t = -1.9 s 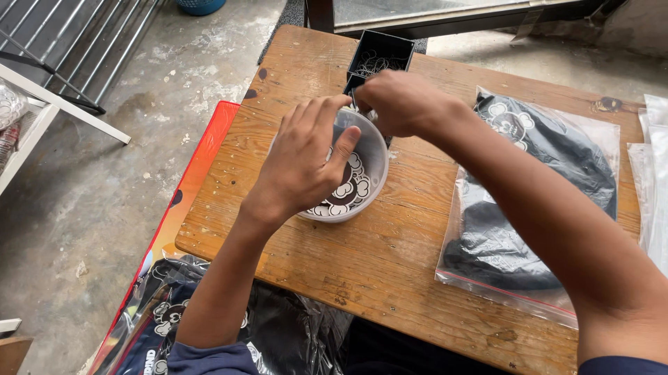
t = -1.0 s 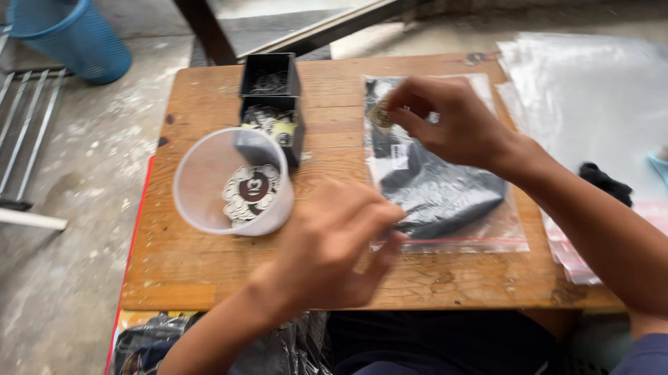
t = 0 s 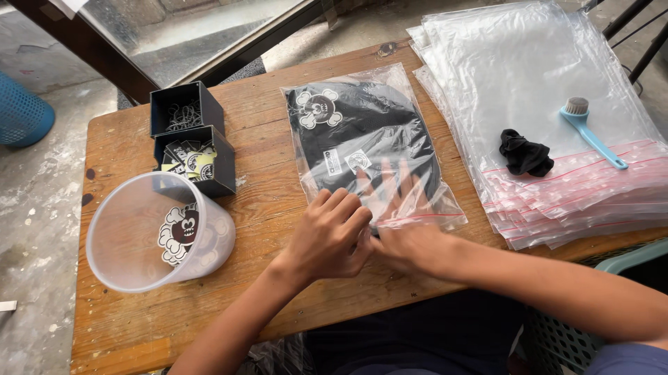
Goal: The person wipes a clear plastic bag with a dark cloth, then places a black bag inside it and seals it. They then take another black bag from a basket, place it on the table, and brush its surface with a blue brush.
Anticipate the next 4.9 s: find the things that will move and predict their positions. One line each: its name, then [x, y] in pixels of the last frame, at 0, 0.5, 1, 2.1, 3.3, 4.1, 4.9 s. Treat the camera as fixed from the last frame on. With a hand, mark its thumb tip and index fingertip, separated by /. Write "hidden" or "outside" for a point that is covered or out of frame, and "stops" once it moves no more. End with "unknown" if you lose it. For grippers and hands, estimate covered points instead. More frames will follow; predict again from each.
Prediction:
left hand: [366, 229]/[363, 225] [375, 242]/[370, 227] [376, 240]/[370, 226] [374, 244]/[369, 227] stops
right hand: [350, 236]/[358, 188] [467, 220]/[471, 218] [466, 214]/[468, 217] [447, 219]/[451, 225] [432, 220]/[435, 227] [422, 220]/[423, 227] [410, 224]/[410, 232]

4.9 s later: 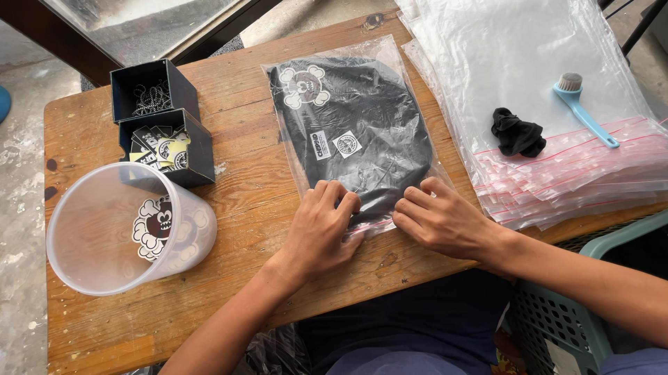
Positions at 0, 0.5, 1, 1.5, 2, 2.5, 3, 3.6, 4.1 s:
left hand: [361, 231]/[353, 212] [362, 230]/[354, 212] [357, 229]/[353, 211] [355, 229]/[352, 211] [348, 237]/[353, 212] [341, 237]/[352, 212] [337, 239]/[349, 211] [328, 244]/[345, 212] [329, 242]/[341, 208]
right hand: [402, 210]/[402, 218] [396, 213]/[398, 219] [389, 216]/[394, 223] [382, 219]/[389, 224] [377, 219]/[385, 224] [369, 223]/[378, 228] [361, 225]/[369, 228] [354, 226]/[361, 229] [345, 227]/[355, 231]

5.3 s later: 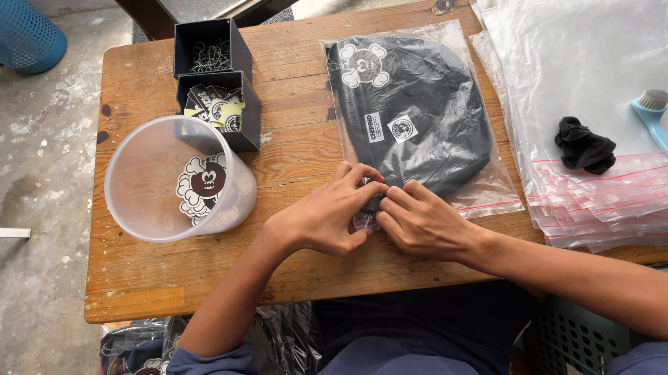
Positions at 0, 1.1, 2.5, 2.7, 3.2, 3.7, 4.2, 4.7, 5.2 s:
clear zip bag containing black pouch: [410, 118] [411, 118] [425, 142] [450, 150] [448, 165] [420, 170] [412, 168] [409, 169] [407, 173]
small square white logo sticker: [403, 128] [403, 128] [402, 142] [413, 145] hidden hidden hidden hidden hidden
left hand: [365, 236]/[382, 197] [363, 240]/[385, 193] [401, 207]/[387, 205] [387, 184]/[386, 181] [445, 198]/[473, 162] [391, 149]/[399, 127] [415, 161]/[427, 109] [409, 165]/[420, 118] [441, 133]/[462, 103]
right hand: [383, 216]/[391, 221] [383, 218]/[391, 220] [475, 62]/[477, 71] [531, 103]/[527, 101] [555, 115]/[507, 121] [421, 180]/[426, 136] [393, 198]/[427, 131] [394, 199]/[422, 138] [392, 205]/[420, 147]

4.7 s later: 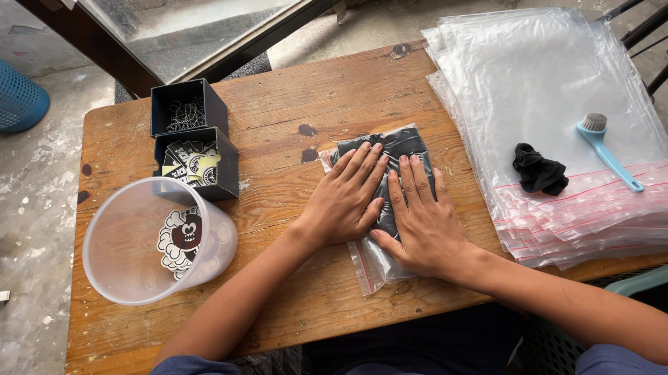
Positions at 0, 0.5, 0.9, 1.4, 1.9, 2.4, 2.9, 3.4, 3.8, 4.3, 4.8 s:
clear zip bag containing black pouch: [382, 206] [381, 209] [382, 209] [383, 210] [386, 208] [398, 208] [399, 211] stops
left hand: [381, 202]/[386, 158] [407, 172]/[423, 142] [406, 174]/[420, 147] [411, 181]/[419, 148] [381, 235]/[385, 214] [377, 234]/[389, 225] [378, 238]/[390, 227] [378, 238]/[392, 227] [379, 240]/[393, 229] [379, 241]/[395, 229] [334, 201]/[324, 180]
right hand: [371, 235]/[391, 176] [371, 241]/[391, 184] [376, 242]/[402, 184] [377, 246]/[403, 190] [392, 214]/[400, 184] [325, 153]/[336, 154] [323, 153]/[346, 153] [329, 162]/[341, 159] [328, 159]/[345, 161] [332, 169]/[344, 169] [330, 192]/[359, 133]

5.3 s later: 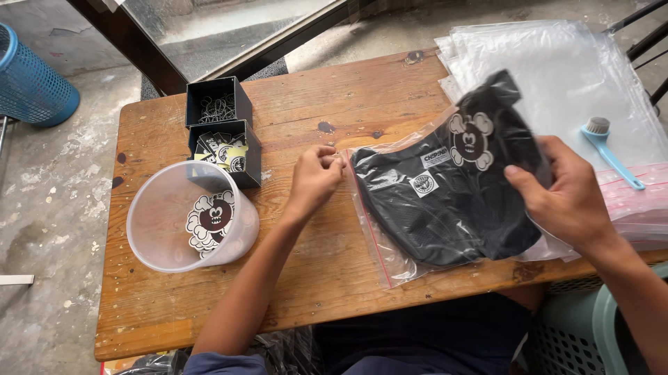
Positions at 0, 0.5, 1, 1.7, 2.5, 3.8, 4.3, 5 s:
clear zip bag containing black pouch: [449, 193] [461, 201] [467, 200] [461, 198] [464, 198] outside hidden hidden
small square white logo sticker: [423, 183] [421, 192] [423, 194] [418, 195] [428, 194] outside hidden hidden
left hand: [340, 160]/[338, 153] [349, 159]/[346, 170] [347, 159]/[343, 166] [342, 159]/[336, 165] [346, 164]/[348, 170] outside outside outside
right hand: [512, 169]/[514, 152] [532, 180]/[530, 156] [545, 182]/[538, 154] [539, 184]/[533, 157] [543, 179]/[541, 160] [414, 300]/[396, 273] [550, 347]/[526, 310] outside

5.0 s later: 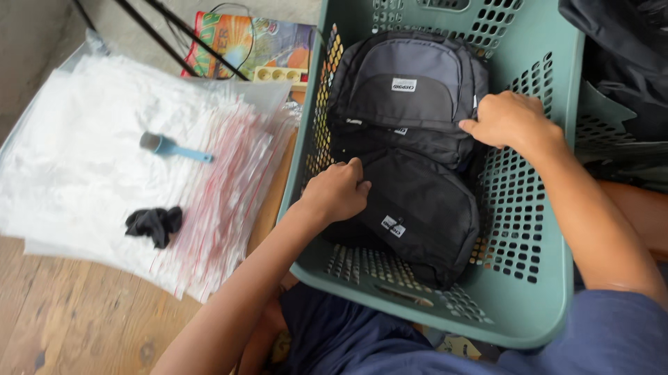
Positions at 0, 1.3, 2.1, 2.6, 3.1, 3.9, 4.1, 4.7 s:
black and grey pouch with white label: [407, 89] [266, 186] outside outside outside outside outside outside
light blue brush: [175, 149] [175, 149] [175, 149] [218, 118] [185, 331] [127, 322] [96, 314] [182, 308]
left hand: [366, 184]/[355, 182] [148, 200]/[136, 209] outside outside outside outside outside outside
right hand: [459, 122]/[498, 143] [386, 123]/[377, 99] [139, 307]/[165, 288] [185, 146]/[190, 134] outside outside outside outside

